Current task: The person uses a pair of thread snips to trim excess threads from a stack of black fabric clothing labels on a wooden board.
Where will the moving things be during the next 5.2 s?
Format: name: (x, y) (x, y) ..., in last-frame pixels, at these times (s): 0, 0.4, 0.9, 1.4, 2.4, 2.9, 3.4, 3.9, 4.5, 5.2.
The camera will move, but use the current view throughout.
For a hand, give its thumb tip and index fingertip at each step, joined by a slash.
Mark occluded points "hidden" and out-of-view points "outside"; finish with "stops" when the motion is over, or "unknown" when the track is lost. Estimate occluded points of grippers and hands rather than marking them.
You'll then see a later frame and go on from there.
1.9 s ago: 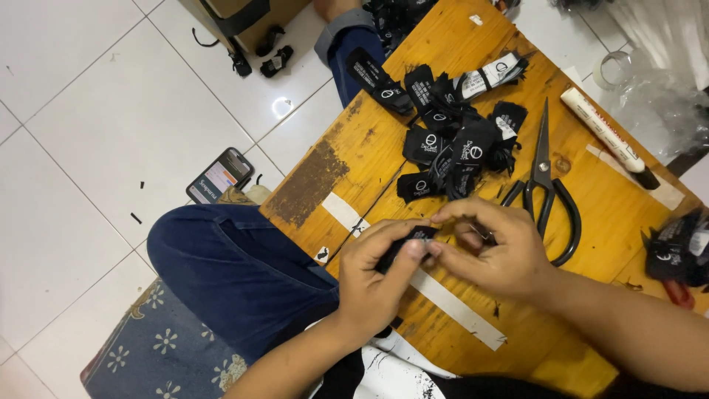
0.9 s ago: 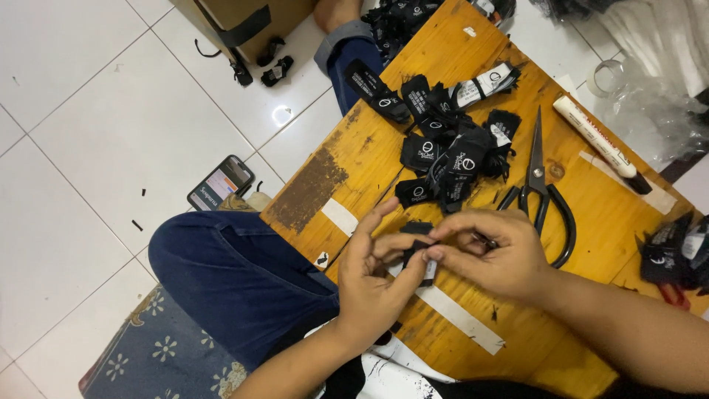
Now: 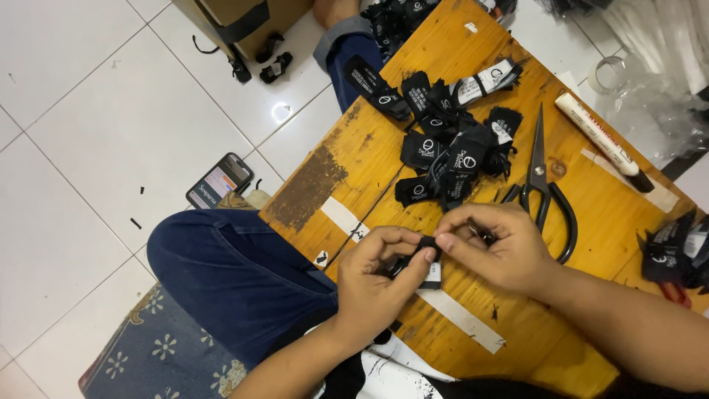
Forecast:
stack of black fabric labels: (421, 264) (422, 266) (420, 256) (421, 257) (404, 253) stops
small thread snips: (481, 232) (475, 238) (474, 212) (485, 216) (435, 237) stops
left hand: (431, 254)/(420, 239) (435, 255)/(421, 234) (426, 253)/(409, 227) (432, 252)/(412, 227) (415, 248)/(391, 231) (414, 244)/(392, 232) (414, 246)/(393, 234) (416, 246)/(394, 234) stops
right hand: (436, 242)/(435, 241) (431, 249)/(427, 243) (474, 220)/(448, 235) (444, 229)/(440, 230) (442, 213)/(445, 265) (440, 214)/(447, 264) (439, 215)/(446, 267) stops

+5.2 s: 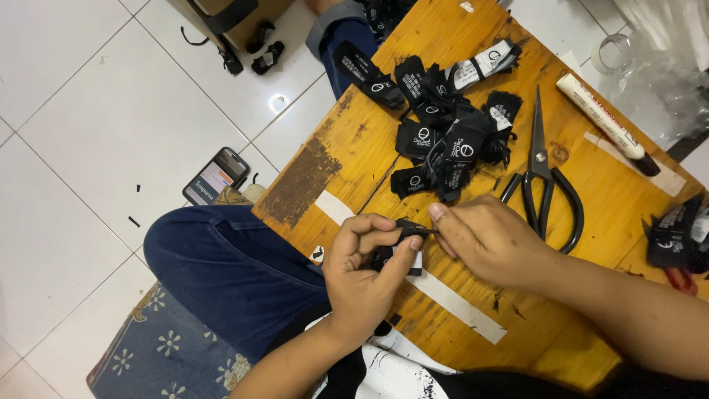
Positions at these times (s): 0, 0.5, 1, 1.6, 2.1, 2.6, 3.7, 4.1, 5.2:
stack of black fabric labels: (403, 246) (403, 246) (404, 247) (406, 247) (407, 247) (410, 248) (415, 236) (417, 239) (425, 241)
small thread snips: (427, 231) (426, 231) (427, 231) (427, 232) (428, 231) (429, 231) (479, 261) (492, 223) (492, 217)
left hand: (416, 240)/(391, 227) (416, 241)/(392, 228) (419, 243)/(395, 227) (420, 242)/(396, 226) (421, 243)/(396, 227) (424, 242)/(399, 226) (408, 242)/(398, 210) (417, 247)/(388, 205) (421, 242)/(419, 220)
right hand: (432, 211)/(448, 262) (431, 209)/(448, 260) (431, 210)/(448, 260) (431, 210)/(452, 261) (432, 208)/(449, 259) (431, 208)/(450, 261) (424, 266)/(429, 264) (433, 240)/(449, 226) (442, 227)/(441, 227)

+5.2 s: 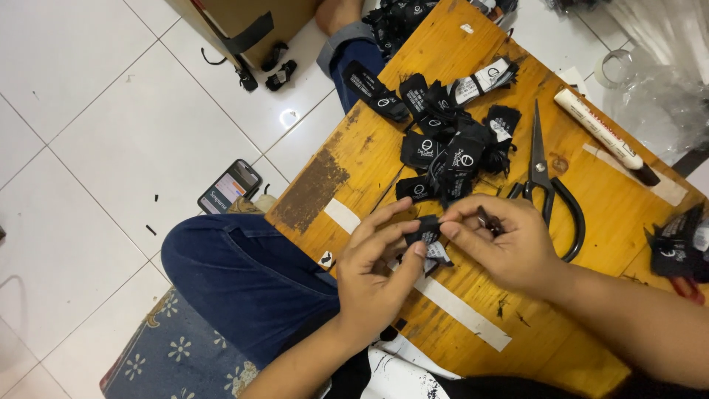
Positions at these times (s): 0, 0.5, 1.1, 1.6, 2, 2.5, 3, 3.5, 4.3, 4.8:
stack of black fabric labels: (427, 244) (430, 251) (432, 251) (431, 261) (433, 252) (428, 253) (428, 260) stops
small thread snips: (490, 222) (491, 223) (489, 215) (477, 223) (490, 208) (457, 232) (456, 231) (451, 234) (450, 235) (446, 237)
left hand: (422, 244)/(420, 224) (426, 246)/(425, 233) (430, 247)/(426, 235) (437, 249)/(433, 237) (431, 247)/(426, 239) (423, 246)/(418, 236) (424, 246)/(418, 241) (426, 246)/(419, 240) (426, 246)/(418, 239) (432, 249)/(426, 244)
right hand: (443, 232)/(442, 231) (455, 225)/(442, 227) (451, 223)/(447, 229) (436, 238)/(433, 236) (454, 213)/(445, 219) (467, 213)/(459, 254) (455, 208)/(472, 262) (450, 216)/(477, 267) (450, 212)/(480, 265) (446, 218)/(490, 259)

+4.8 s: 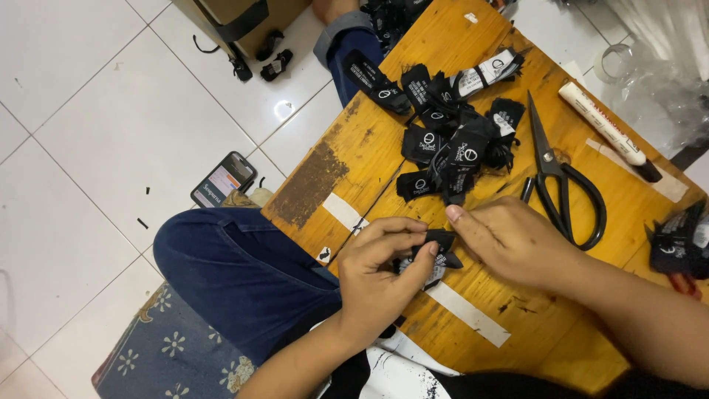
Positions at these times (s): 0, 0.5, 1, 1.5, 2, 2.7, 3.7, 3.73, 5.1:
stack of black fabric labels: (434, 257) (438, 257) (437, 257) (438, 256) (435, 250) (438, 260) (449, 263) stops
small thread snips: (449, 232) (445, 232) (445, 232) (448, 229) (472, 222) (479, 228) stops
smartphone: (224, 182) (224, 182) (224, 182) (224, 182) (224, 182) (232, 175) (237, 174) (239, 173) hidden
left hand: (436, 244)/(429, 239) (441, 247)/(433, 241) (441, 245)/(434, 243) (441, 247)/(431, 242) (429, 248)/(424, 216) (242, 191)/(228, 177) (257, 172)/(247, 159) (259, 172)/(249, 159) (309, 120)/(300, 130)
right hand: (449, 212)/(493, 255) (444, 215)/(486, 257) (445, 214)/(486, 256) (448, 208)/(478, 262) (436, 245)/(430, 231) (442, 251)/(446, 245) (448, 257)/(442, 250) stops

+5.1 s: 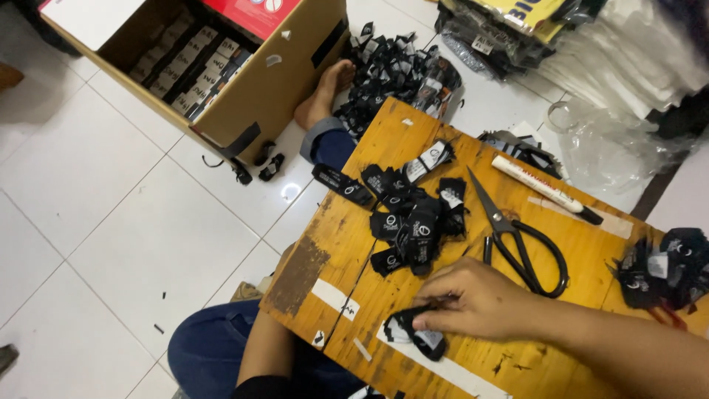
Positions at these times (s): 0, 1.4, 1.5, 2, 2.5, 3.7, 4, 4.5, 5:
stack of black fabric labels: (415, 334) (410, 307) (404, 300) (395, 296) (401, 309) (396, 307) (405, 313) (399, 312) (406, 312)
small thread snips: (441, 298) (460, 273) (462, 275) (464, 291) (458, 286) (460, 281) (465, 270) (463, 281) (460, 288)
left hand: (298, 212)/(293, 221) (404, 295)/(419, 301) (399, 288)/(414, 289) (392, 286)/(407, 281) (410, 293)/(411, 298) (403, 288)/(411, 297) (411, 295)/(407, 300) (400, 289)/(408, 298) (383, 280)/(408, 284)
right hand: (412, 328)/(415, 321) (421, 303)/(418, 276) (419, 299)/(422, 284) (415, 300)/(424, 298) (413, 303)/(419, 292) (424, 292)/(417, 293) (424, 296)/(424, 281) (411, 307)/(411, 297) (414, 305)/(417, 297)

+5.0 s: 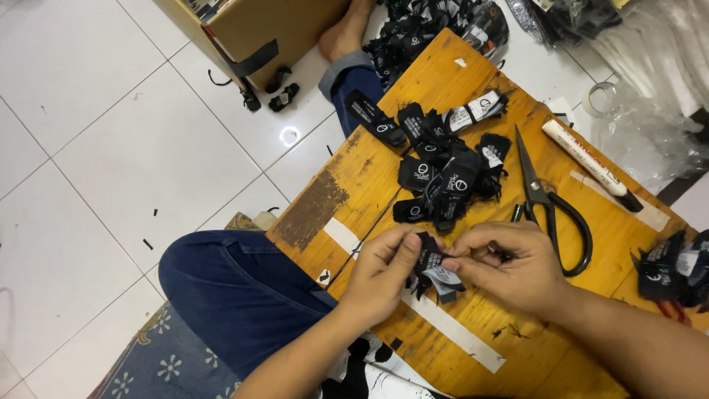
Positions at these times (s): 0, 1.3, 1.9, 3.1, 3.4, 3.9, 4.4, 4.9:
small thread snips: (501, 253) (506, 233) (456, 250) stops
left hand: (417, 231)/(440, 241) (445, 264)/(462, 257) (448, 254)/(453, 270) (447, 257)/(453, 271) (446, 258)/(448, 276) (448, 256)/(450, 276) (449, 256)/(451, 276) (450, 255)/(455, 271)
right hand: (444, 262)/(450, 255) (460, 245)/(458, 250) (457, 222)/(460, 274) (455, 218)/(467, 277) stops

